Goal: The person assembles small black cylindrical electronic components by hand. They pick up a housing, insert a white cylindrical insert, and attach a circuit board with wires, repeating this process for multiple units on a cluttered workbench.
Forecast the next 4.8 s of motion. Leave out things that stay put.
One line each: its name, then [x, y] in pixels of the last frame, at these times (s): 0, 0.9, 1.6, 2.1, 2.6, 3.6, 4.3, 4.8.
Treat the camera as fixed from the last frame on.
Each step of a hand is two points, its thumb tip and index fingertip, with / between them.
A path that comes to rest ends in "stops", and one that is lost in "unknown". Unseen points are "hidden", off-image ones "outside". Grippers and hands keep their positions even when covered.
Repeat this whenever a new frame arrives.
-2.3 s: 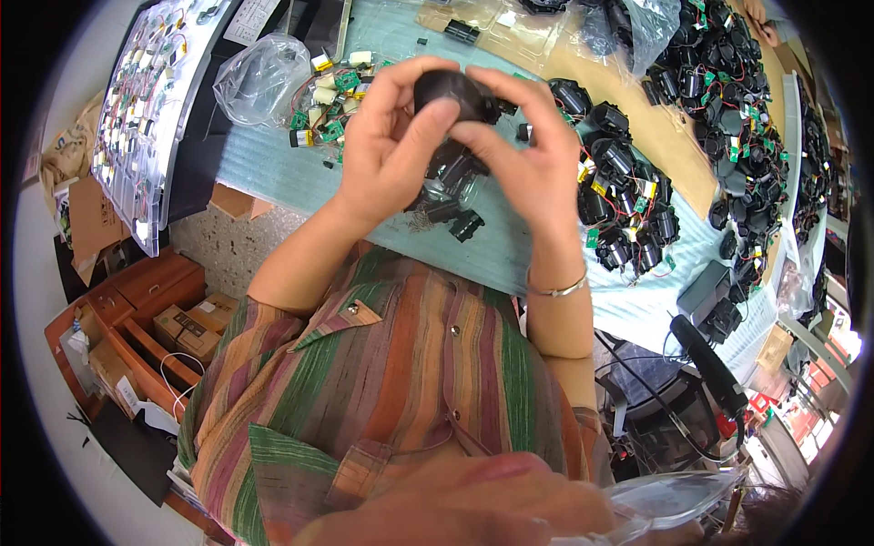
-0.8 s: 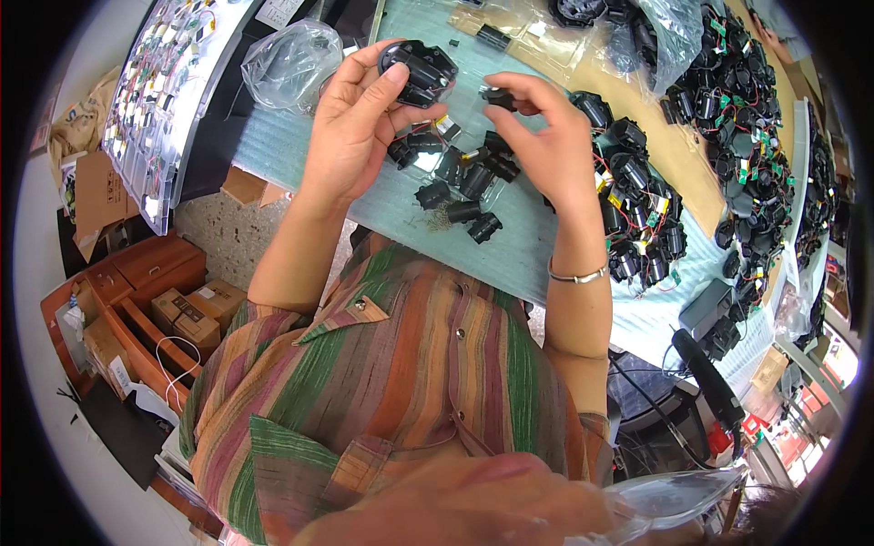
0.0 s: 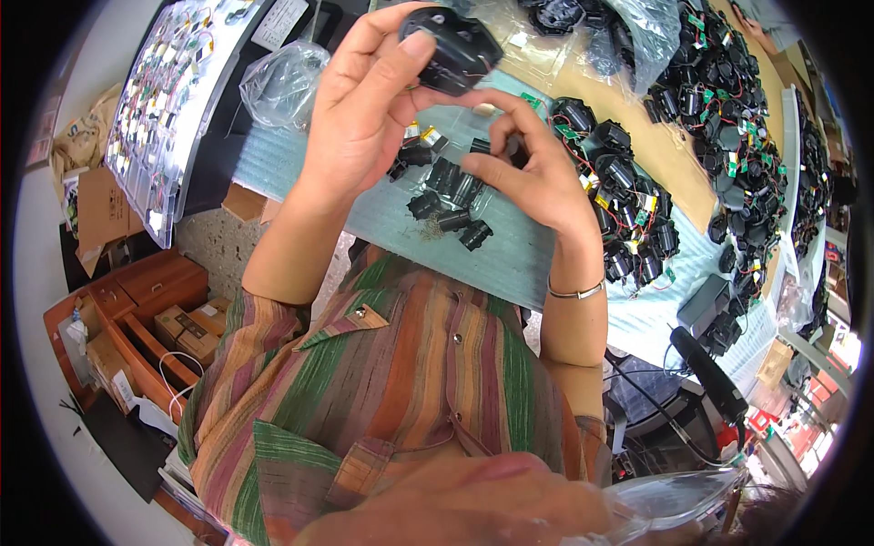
round black plastic housing: [451, 48] [610, 245] [593, 239] hidden hidden hidden hidden hidden
round black plastic housing: hidden hidden hidden outside [384, 82] [501, 104] [494, 113] [460, 80]
curved black plastic cover: [516, 147] [644, 269] [676, 209] [546, 152] [515, 92] [564, 154] [544, 164] [557, 133]
white cylindrical insert with wired circuit board: hidden [479, 105] [479, 105] [479, 105] [498, 85] [523, 133] [502, 124] [467, 83]
left hand: [397, 38]/[437, 13] [590, 255]/[602, 222] [578, 65]/[586, 33] outside [378, 69]/[375, 52] [483, 104]/[491, 67] [497, 124]/[484, 80] [454, 81]/[444, 53]
right hand: [476, 154]/[479, 114] [612, 266]/[627, 246] [654, 217]/[680, 180] [555, 182]/[558, 159] [498, 97]/[496, 69] [504, 146]/[532, 123] [497, 145]/[520, 113] [536, 138]/[556, 106]

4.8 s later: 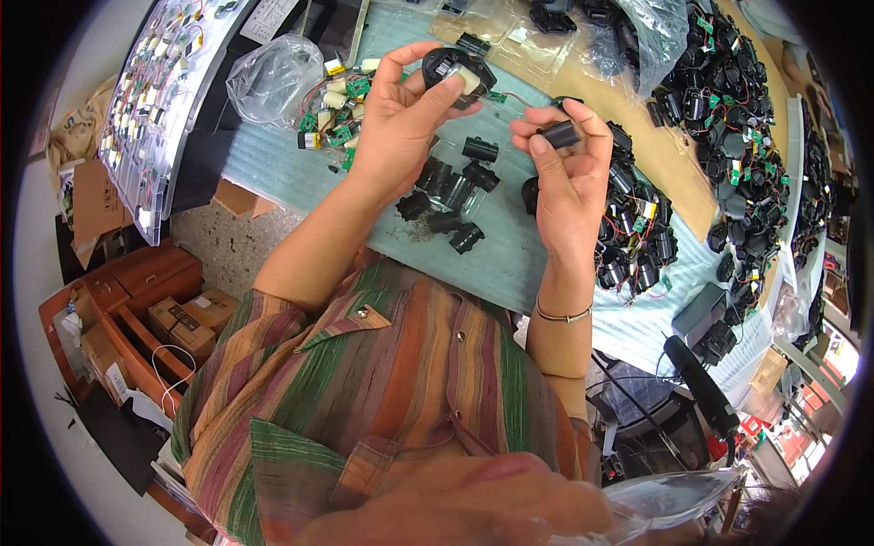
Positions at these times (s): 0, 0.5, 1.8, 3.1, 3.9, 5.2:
round black plastic housing: [457, 76] [497, 115] [508, 121] [493, 126] [412, 89] [642, 183]
curved black plastic cover: [557, 135] [539, 154] [520, 129] [500, 127] [413, 90] [643, 183]
white cylindrical insert with wired circuit board: [464, 79] [500, 114] hidden hidden hidden hidden
left hand: [451, 78]/[442, 47] [473, 113]/[483, 77] [481, 112]/[498, 82] [482, 125]/[488, 92] [382, 76]/[403, 60] [542, 47]/[544, 19]
right hand: [535, 140]/[557, 107] [497, 154]/[521, 119] [511, 148]/[541, 127] [484, 161]/[515, 116] [550, 139]/[551, 117] [634, 176]/[643, 159]

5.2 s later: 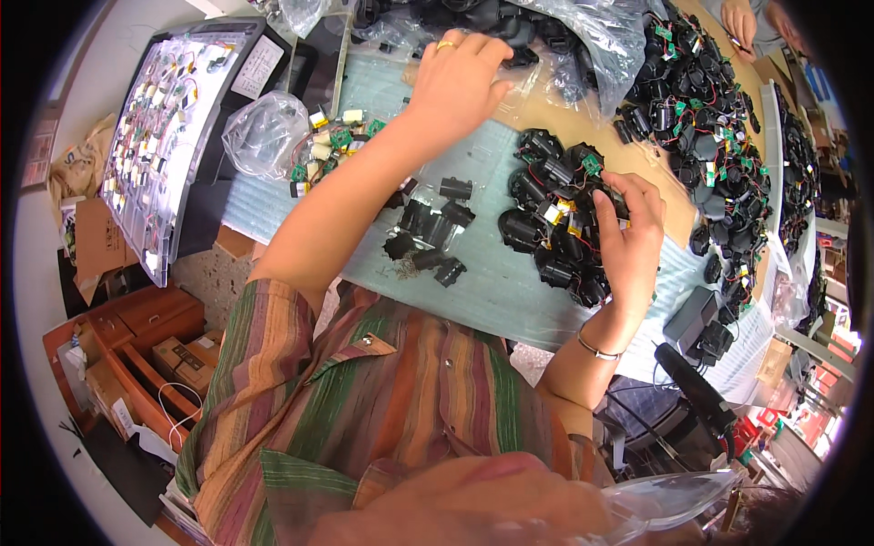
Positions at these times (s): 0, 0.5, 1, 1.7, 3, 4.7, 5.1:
round black plastic housing: [612, 202] [533, 187] hidden hidden hidden hidden hidden
round black plastic housing: hidden [433, 32] [307, 126] [328, 136] [441, 132] [340, 115] [354, 114]
round black plastic housing: hidden [501, 97] [454, 173] stops
curved black plastic cover: [613, 202] [535, 188] hidden hidden hidden hidden hidden
white cylindrical insert with wired circuit board: hidden hidden hidden [424, 92] [448, 142] [347, 118] [357, 111]
left hand: [507, 84]/[508, 56] [420, 16]/[429, 1] [293, 139]/[293, 119] [327, 132]/[321, 105] [426, 153]/[416, 101] [336, 128]/[311, 92] [350, 117]/[330, 85]
right hand: [603, 197]/[611, 179] [520, 185]/[524, 164] [417, 122]/[400, 106] [437, 110]/[425, 97] [444, 159]/[460, 138] [467, 162]/[448, 139] [457, 220]/[449, 190]

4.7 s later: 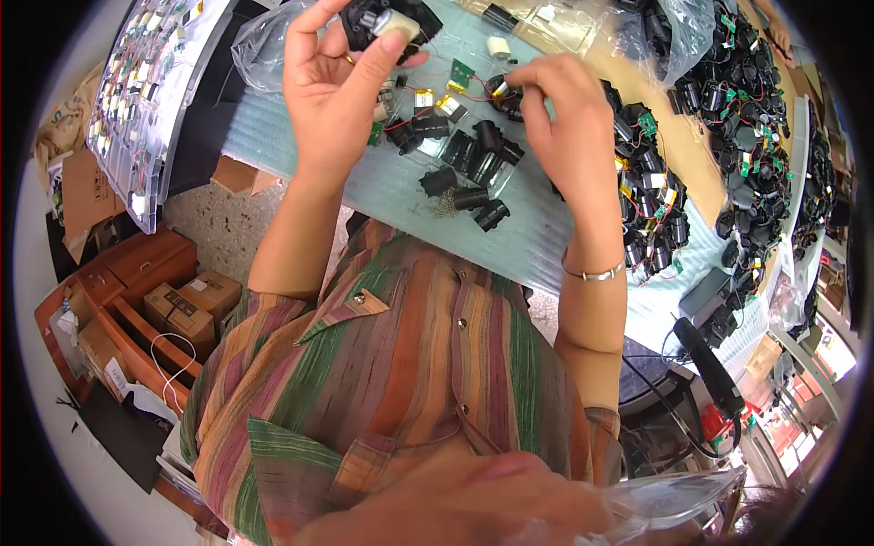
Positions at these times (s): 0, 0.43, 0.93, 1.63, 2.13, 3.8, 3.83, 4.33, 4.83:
round black plastic housing: [389, 23] [404, 26] [482, 65] [525, 95] [519, 102] [735, 150] [737, 152] [639, 152] hidden
round black plastic housing: [508, 96] [508, 96] [508, 96] [508, 96] [508, 96] [508, 96] [508, 96] [508, 96] [512, 126]
curved black plastic cover: [488, 135] [501, 140] [590, 86] [526, 103] [515, 107] [743, 154] [744, 155] hidden hidden
white cylindrical insert with wired circuit board: [397, 27] [408, 23] [489, 71] hidden hidden hidden hidden hidden hidden
white cylindrical insert with wired circuit board: [498, 46] [498, 46] [498, 46] [498, 46] [498, 46] [532, 97] [531, 96] [526, 88] [526, 88]
left hand: [383, 38]/outside [401, 27]/outside [492, 89]/[472, 31] [488, 86]/[505, 54] [486, 94]/[506, 62] [523, 106]/[533, 86] [521, 104]/[530, 84] [481, 28]/[487, 6] [496, 139]/[496, 101]
right hand: [525, 98]/[508, 70] [505, 160]/[501, 126] [569, 119]/[603, 81] [522, 126]/[548, 117] [514, 129]/[542, 127] [739, 167]/[752, 152] [742, 171]/[756, 157] [625, 155]/[653, 130] [555, 100]/[555, 80]

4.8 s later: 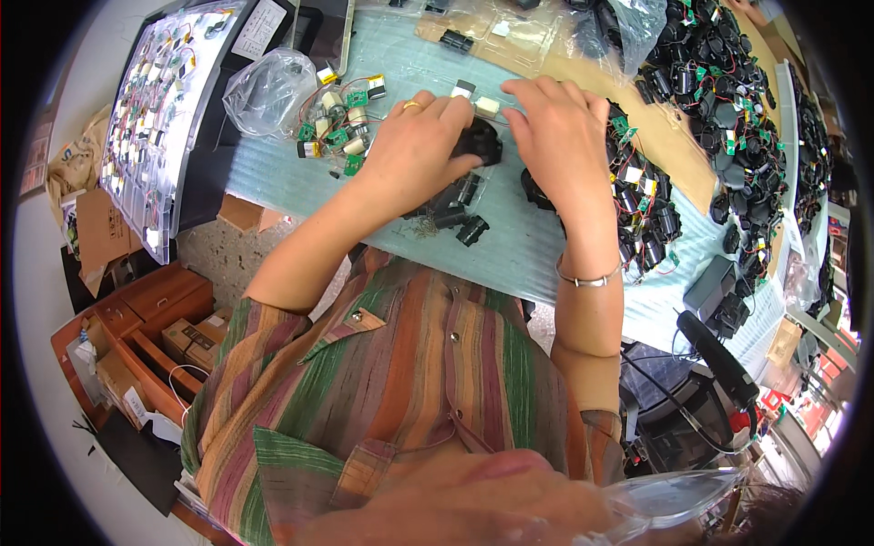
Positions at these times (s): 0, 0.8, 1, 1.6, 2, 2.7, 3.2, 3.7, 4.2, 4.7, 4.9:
round black plastic housing: [477, 142] [417, 85] [426, 88] [384, 60] [364, 46] [421, 87] [355, 55] [351, 58] [392, 81] [440, 88] [447, 96]
curved black plastic cover: hidden hidden hidden hidden [399, 154] [399, 154] [399, 154] [397, 158] [468, 99] [480, 105] [465, 96]
white cylindrical insert with wired circuit board: [488, 105] [458, 100] [459, 94] [405, 61] [378, 41] [447, 93] [373, 49] [367, 48] [419, 84] [459, 88] hidden
left hand: [469, 157]/[462, 122] [426, 88]/[430, 50] [428, 94]/[434, 51] [399, 61]/[398, 32] [371, 43]/[369, 23] [416, 86]/[430, 59] [356, 52]/[351, 26] [349, 48]/[344, 26] [411, 85]/[405, 52] [457, 100]/[449, 53] [450, 93]/[462, 61]
right hand: [516, 112]/[513, 92] [455, 129]/[463, 83] [456, 115]/[470, 83] [501, 102]/[533, 75] [448, 141]/[451, 118] [452, 111]/[463, 85] [472, 133]/[467, 121] [413, 149]/[404, 134] [485, 101]/[483, 83] [495, 106]/[507, 83] [487, 108]/[482, 91]

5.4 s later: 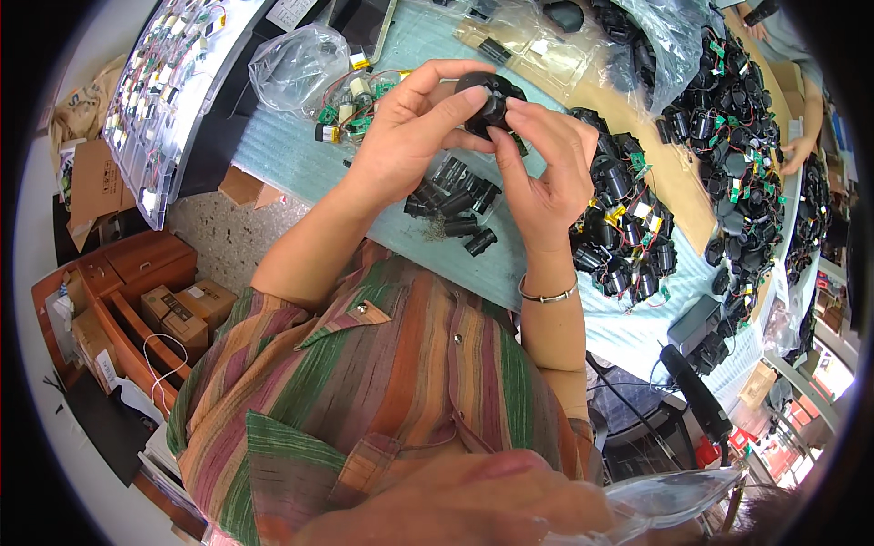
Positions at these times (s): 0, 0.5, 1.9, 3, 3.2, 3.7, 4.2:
round black plastic housing: [490, 105] [488, 111] [650, 253] hidden hidden hidden hidden
round black plastic housing: [563, 15] [563, 15] [579, 18] [512, 201] [526, 195] [544, 199] [528, 203]
curved black plastic cover: [494, 108] [499, 115] [657, 256] hidden hidden hidden hidden
left hand: [468, 91]/[491, 69] [475, 116]/[487, 80] [556, 37]/[575, 16] [487, 186]/[466, 123] [487, 205]/[473, 149] [498, 209]/[484, 151] [498, 245]/[497, 230]
right hand: [496, 130]/[513, 115] [492, 127]/[523, 100] [656, 244]/[672, 237] [510, 169]/[515, 151] [518, 166]/[526, 149] [532, 158]/[539, 144] [521, 165]/[527, 155]

